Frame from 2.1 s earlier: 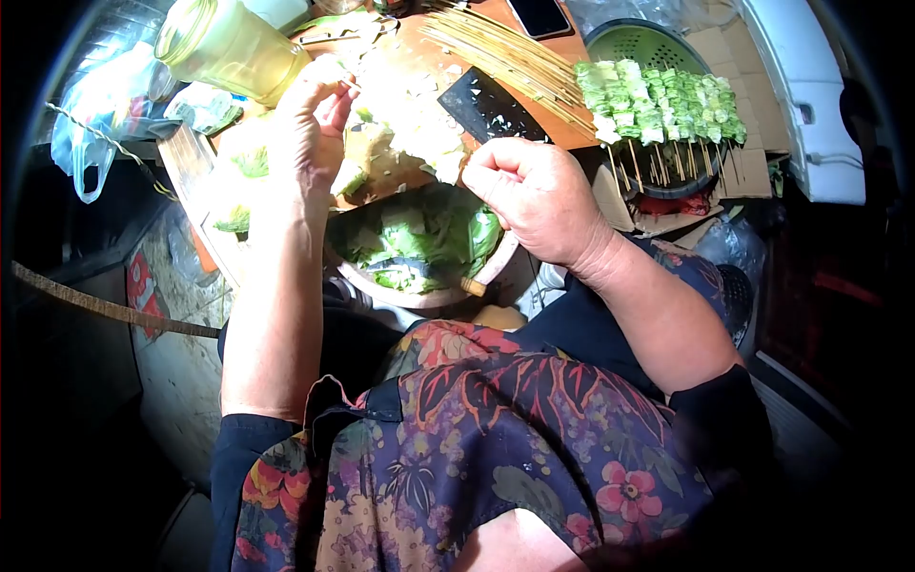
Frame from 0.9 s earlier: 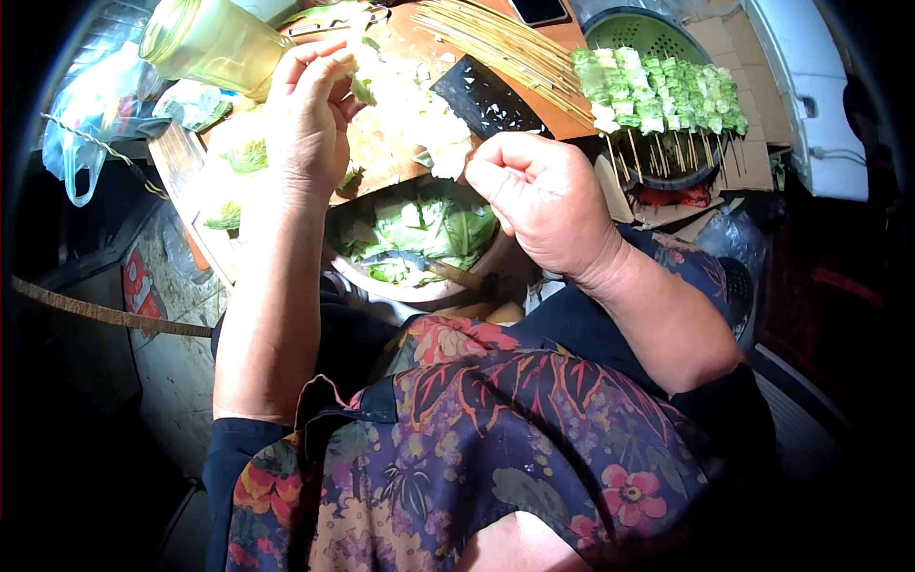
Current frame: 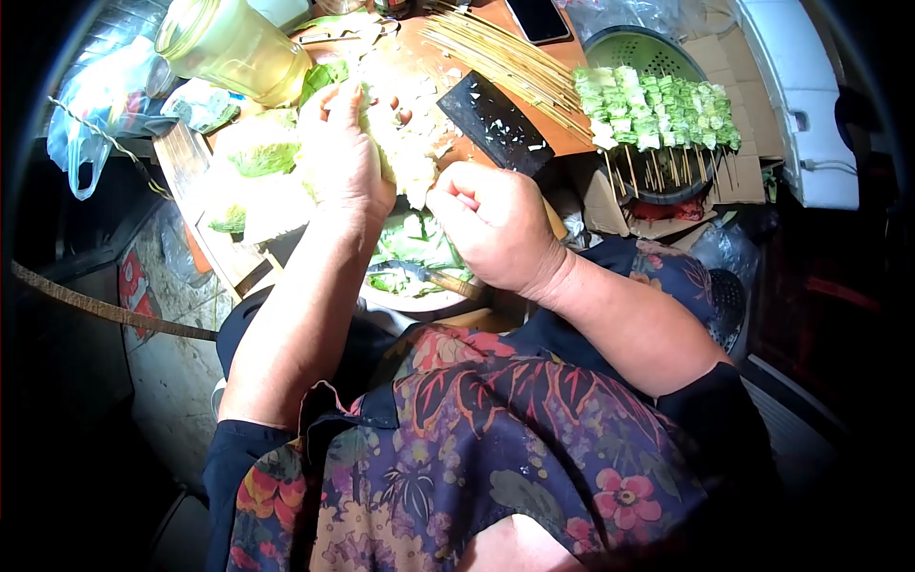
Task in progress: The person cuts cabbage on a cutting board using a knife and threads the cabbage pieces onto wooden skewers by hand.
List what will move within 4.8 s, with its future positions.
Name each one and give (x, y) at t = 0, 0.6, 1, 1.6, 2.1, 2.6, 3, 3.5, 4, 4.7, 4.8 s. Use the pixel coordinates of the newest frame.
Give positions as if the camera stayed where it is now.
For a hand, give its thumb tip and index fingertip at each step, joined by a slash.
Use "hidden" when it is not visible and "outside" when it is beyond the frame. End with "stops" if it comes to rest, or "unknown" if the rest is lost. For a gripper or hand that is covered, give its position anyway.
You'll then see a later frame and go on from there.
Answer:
wooden skewer threaded with cabbage: (400, 149) (422, 148) (334, 147) (306, 206) (354, 300) (402, 332) (367, 333) (381, 325) (366, 324) (394, 323) (387, 313)
small curved knife with wooden handle: (422, 272) (422, 272) (422, 272) (435, 272) (423, 283) (426, 329) (451, 312) (434, 314) (451, 285) (445, 280) (444, 277)
left hand: (354, 85)/(354, 82) (379, 118)/(380, 110) (277, 122)/(281, 131) (263, 205)/(257, 178) (374, 322)/(355, 280) (423, 343)/(411, 322) (379, 346)/(346, 326) (398, 337)/(379, 313) (370, 339)/(347, 311) (380, 347)/(386, 296) (388, 338)/(384, 289)
right hand: (435, 192)/(443, 206) (462, 179)/(470, 184) (454, 264)/(459, 256) (454, 301)/(466, 305) (472, 344)/(478, 312) (479, 363)/(469, 334) (491, 340)/(477, 313) (481, 347)/(468, 317) (486, 325)/(483, 298) (466, 337)/(466, 298) (467, 336)/(466, 298)

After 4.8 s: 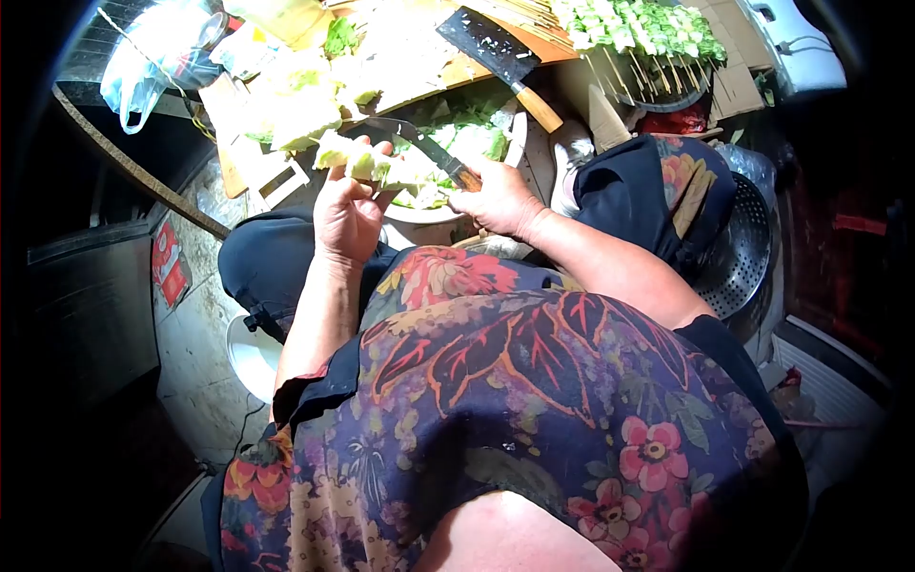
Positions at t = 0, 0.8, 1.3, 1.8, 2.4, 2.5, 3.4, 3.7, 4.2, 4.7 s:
wooden skewer threaded with cabbage: (366, 162) (366, 171) (337, 165) (339, 169) (425, 101) (499, 6) (650, 30) (643, 29) stops
small curved knife with wooden handle: (429, 149) (405, 176) (437, 178) (457, 161) (437, 171) stops
left hand: (361, 178)/(366, 141) (384, 183)/(364, 153) (336, 173)/(323, 155) (332, 172)/(324, 160) (359, 139)/(369, 109) (349, 127)/(358, 97) (352, 92)/(360, 87) (347, 89)/(353, 89) (332, 101)/(332, 86) (364, 96)/(360, 81)
right hand: (448, 197)/(450, 169) (436, 208)/(440, 176) (468, 201)/(468, 174) (468, 170)/(465, 153) (507, 146)/(498, 139) (587, 85)/(580, 79) (657, 79)/(657, 81) (650, 78)/(653, 83) (592, 46)/(587, 37) (492, 58)/(490, 54)

